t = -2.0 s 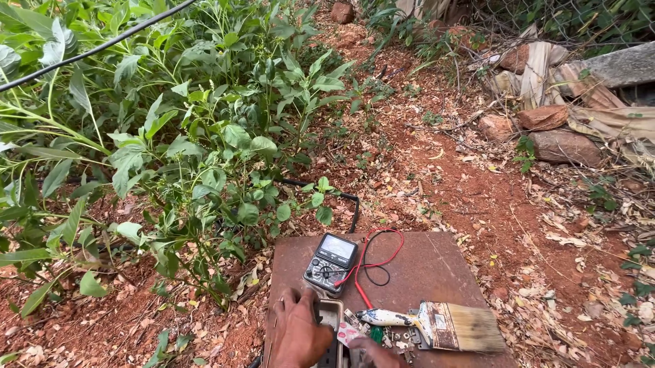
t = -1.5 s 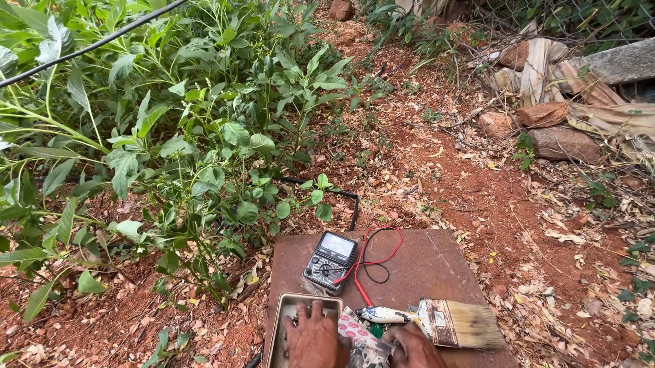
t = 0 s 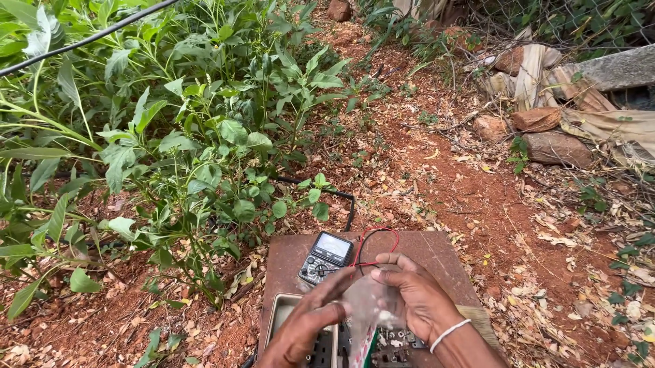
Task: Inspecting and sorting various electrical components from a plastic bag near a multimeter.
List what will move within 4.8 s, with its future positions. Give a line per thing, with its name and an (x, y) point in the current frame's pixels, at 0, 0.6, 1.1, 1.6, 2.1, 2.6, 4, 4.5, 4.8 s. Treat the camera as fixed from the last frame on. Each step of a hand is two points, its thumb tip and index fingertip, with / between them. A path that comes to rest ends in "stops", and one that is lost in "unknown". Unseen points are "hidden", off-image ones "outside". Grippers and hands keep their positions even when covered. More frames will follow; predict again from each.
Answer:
clear plastic bag with red-and-white header: (370, 312) (340, 290) (328, 274) (325, 274) (328, 277) (336, 298) (362, 286) (410, 270) (414, 275)
small metal contact pieces: hidden hidden hidden hidden hidden hidden (376, 316) (389, 309) (378, 311)
left hand: (347, 312)/(349, 270) (331, 295)/(338, 301) (326, 291)/(326, 291) (325, 291)/(326, 289) (326, 292)/(328, 289) (332, 299)/(332, 301) (362, 318)/(363, 313) (339, 292)/(356, 283) (378, 316)/(373, 293)
right hand: (378, 276)/(378, 264) (389, 340)/(382, 328) (381, 349)/(385, 337) (366, 347)/(365, 335) (369, 351)/(362, 341) (386, 310)/(384, 306) (391, 322)/(385, 322) (399, 314)/(395, 311) (393, 318)/(391, 314)

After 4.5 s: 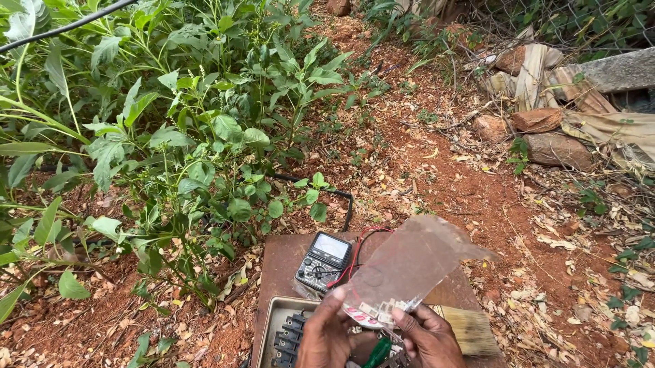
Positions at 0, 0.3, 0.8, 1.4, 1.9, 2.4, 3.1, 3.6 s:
clear plastic bag with red-and-white header: (409, 271) (413, 276) (400, 279) (389, 290) (375, 292) (379, 292) (362, 298) (394, 315)
small metal contact pieces: (387, 311) (376, 312) (365, 314) (344, 316) (325, 312) (326, 307) hidden hidden
left hand: (337, 294)/(354, 284) (376, 318)/(371, 294) (356, 312)/(358, 297) (331, 298)/(334, 289) (312, 301)/(318, 296) (332, 305)/(317, 296) (374, 301)/(389, 302) (382, 299)/(389, 309)
right hand: (396, 315)/(392, 312) (391, 320)/(388, 315) (420, 304)/(402, 305) (449, 287)/(453, 269) (436, 293)/(440, 278) (423, 288)/(430, 276) (397, 306)/(389, 297) (406, 303)/(405, 306)

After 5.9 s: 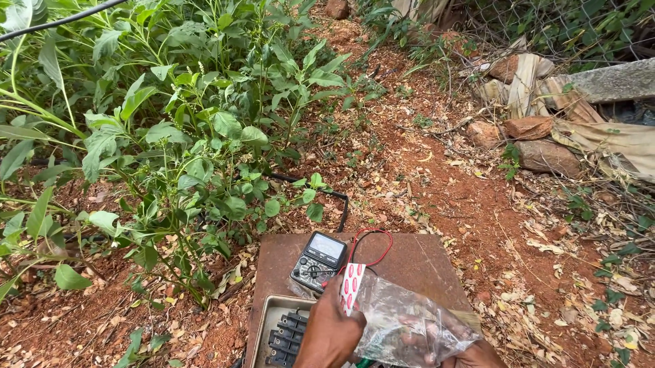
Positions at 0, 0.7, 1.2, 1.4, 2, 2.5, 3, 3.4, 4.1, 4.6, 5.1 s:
clear plastic bag with red-and-white header: (404, 319) (388, 299) (384, 309) (384, 311) (381, 324) stops
small metal contact pieces: hidden (350, 293) (362, 322) (371, 320) (379, 336) (387, 336) (385, 335) (384, 335) (382, 334) stops
left hand: (364, 313)/(349, 272) (331, 265)/(351, 256) (343, 289)/(358, 274) (342, 281)/(357, 269) (341, 323)/(353, 302) (339, 322)/(352, 301) (344, 321)/(359, 302) stops

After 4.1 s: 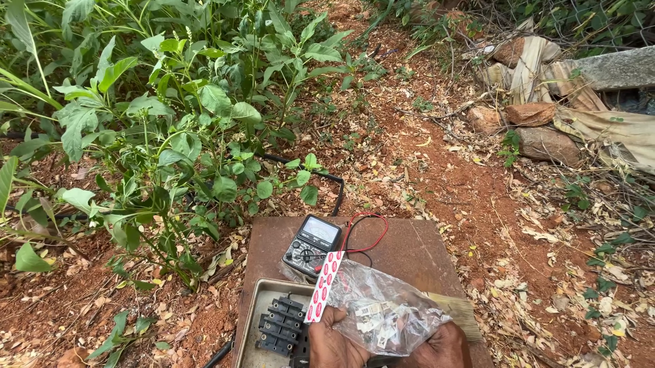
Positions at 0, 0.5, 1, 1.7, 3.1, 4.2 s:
left hand: (337, 307)/(357, 289) (337, 307)/(358, 290) (336, 305)/(358, 290) (338, 303)/(360, 290) (345, 306)/(376, 295) (337, 298)/(361, 294)
right hand: (401, 325)/(406, 300) (403, 327)/(408, 310) (399, 332)/(400, 311) (389, 333)/(390, 305) (396, 325)/(398, 297) (411, 314)/(408, 305)

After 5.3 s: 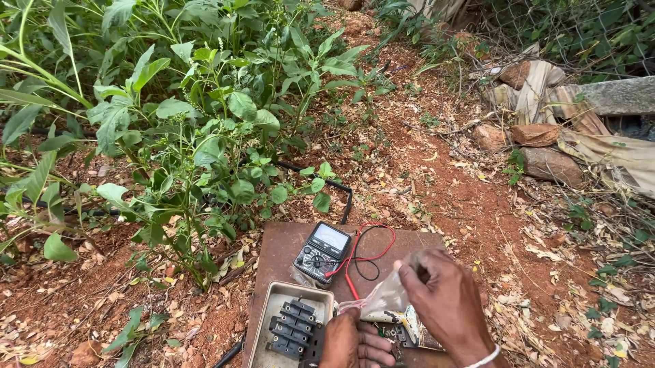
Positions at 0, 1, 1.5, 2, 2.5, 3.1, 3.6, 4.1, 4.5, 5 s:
clear plastic bag with red-and-white header: (383, 294) (365, 267) (373, 288) (358, 284) (363, 288) (374, 300) (387, 275) (374, 272) (369, 267) (357, 261)
small metal contact pieces: hidden hidden (378, 292) (343, 289) (352, 286) (342, 272) (364, 294) (356, 289) (358, 297) (359, 311)
left hand: (356, 311)/(374, 329) (344, 262)/(359, 250) (356, 289)/(355, 268) (345, 290)/(349, 293) (350, 288)/(354, 286) (338, 276)/(343, 275) (355, 297)/(362, 292) (359, 291)/(363, 283) (360, 299)/(355, 270) (358, 310)/(366, 297)
right hand: (408, 262)/(411, 273) (368, 287)/(352, 282) (387, 295)/(387, 280) (372, 326)/(366, 324) (349, 317)/(345, 309) (356, 308)/(355, 301) (373, 300)/(372, 304) (385, 310)/(381, 307) (379, 330)/(364, 301) (390, 344)/(374, 328)

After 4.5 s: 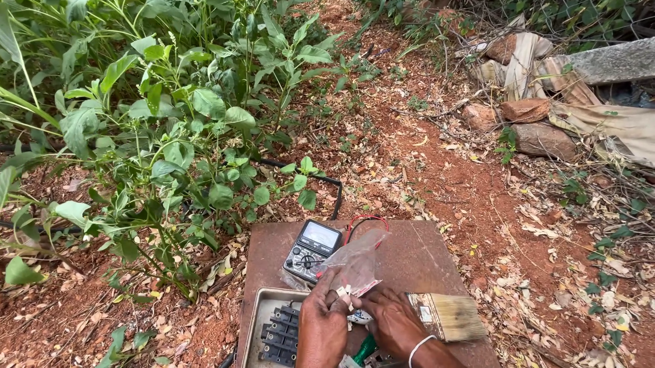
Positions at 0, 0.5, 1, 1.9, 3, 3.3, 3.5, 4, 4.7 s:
clear plastic bag with red-and-white header: (355, 264) (343, 258) (362, 271) (349, 264) (331, 267) (349, 265) (349, 265) (341, 262) (340, 260)
small metal contact pieces: (345, 295) (348, 309) (348, 309) (334, 297) (330, 304) stops
left hand: (348, 297)/(340, 267) (348, 308)/(355, 294) (316, 282)/(354, 294) (295, 275)/(337, 279) (303, 278)/(334, 284) (309, 278)/(339, 286) (315, 277)/(338, 281) (321, 282)/(338, 288) (325, 284)/(342, 291)
right hand: (371, 326)/(354, 298) (384, 339)/(367, 324) (380, 311)/(380, 304) (369, 336)/(366, 307) (372, 326)/(361, 301) (396, 330)/(390, 325) (407, 349)/(395, 338) (398, 354)/(383, 336) (387, 363)/(386, 355)

